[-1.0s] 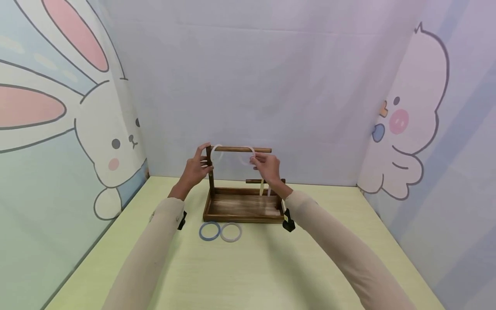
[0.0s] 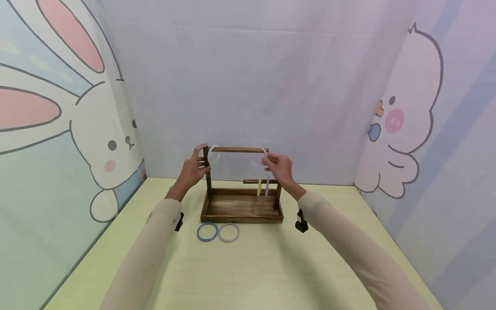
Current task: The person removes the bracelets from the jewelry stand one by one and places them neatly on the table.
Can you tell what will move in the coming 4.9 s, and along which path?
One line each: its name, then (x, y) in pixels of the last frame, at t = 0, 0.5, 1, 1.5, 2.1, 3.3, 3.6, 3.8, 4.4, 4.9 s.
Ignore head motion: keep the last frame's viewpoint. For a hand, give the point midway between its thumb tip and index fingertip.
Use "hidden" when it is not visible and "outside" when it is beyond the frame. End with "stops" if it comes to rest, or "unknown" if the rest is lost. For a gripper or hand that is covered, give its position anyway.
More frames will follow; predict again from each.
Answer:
pale pink translucent bracelet: (258, 157) (265, 157) (270, 157) (274, 162) (268, 170) (251, 215) (249, 226) (248, 229) stops
right hand: (264, 156) (271, 155) (278, 156) (280, 161) (275, 171) (259, 215) (256, 224) (255, 228) (257, 232) (256, 232)

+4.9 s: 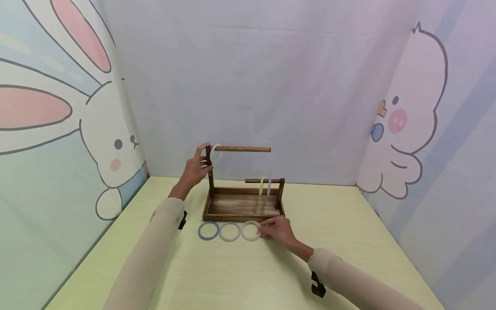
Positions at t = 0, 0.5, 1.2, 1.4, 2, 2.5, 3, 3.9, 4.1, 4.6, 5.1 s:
right hand: (259, 230) (259, 231) (260, 231) (260, 231) (260, 227) (251, 215) (240, 203) (227, 187) (225, 185) (220, 173) (215, 162)

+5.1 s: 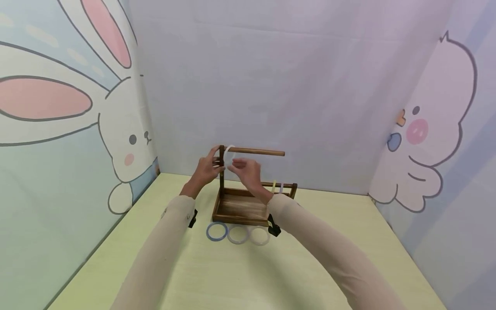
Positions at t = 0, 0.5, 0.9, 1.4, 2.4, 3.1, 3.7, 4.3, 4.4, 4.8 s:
white bracelet: (229, 155) (229, 155) (229, 155) (228, 155) (230, 156) (243, 156) (258, 157) (271, 158) (273, 158) (280, 159)
right hand: (228, 163) (222, 157) (221, 155) (219, 155) (226, 155) (246, 157) (263, 158) (277, 159) (279, 160) (287, 160)

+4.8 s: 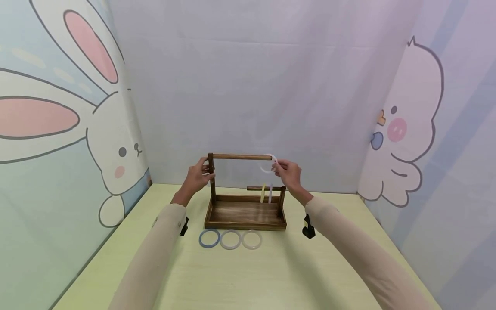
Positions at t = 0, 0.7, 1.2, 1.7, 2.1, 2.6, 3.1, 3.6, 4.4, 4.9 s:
white bracelet: (268, 164) (279, 167) (282, 176) (280, 190) (275, 209) (273, 231) (273, 236) stops
right hand: (275, 163) (286, 167) (288, 175) (288, 189) (285, 208) (281, 229) (280, 235) stops

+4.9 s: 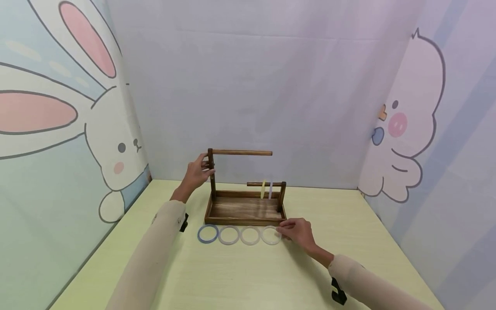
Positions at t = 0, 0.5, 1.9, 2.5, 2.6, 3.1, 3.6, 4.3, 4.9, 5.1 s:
yellow bracelet: (263, 189) (263, 189) (262, 188) (262, 190) (262, 190) (261, 190) (262, 190) (256, 190) (248, 190) (244, 193)
right hand: (280, 231) (275, 219) (258, 200) (256, 198) (256, 198) (255, 198) (259, 200) (259, 199) (253, 198) (250, 202)

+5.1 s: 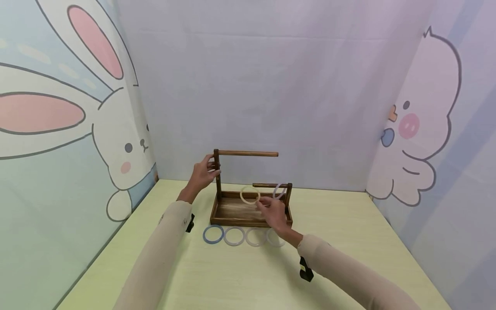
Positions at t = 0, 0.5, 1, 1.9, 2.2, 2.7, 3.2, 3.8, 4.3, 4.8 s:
yellow bracelet: (250, 195) (240, 208) (230, 226) (221, 249) (220, 253) stops
right hand: (256, 203) (246, 217) (237, 237) (228, 257) (228, 256) (229, 255) (229, 256) (238, 248) (254, 229) (269, 210)

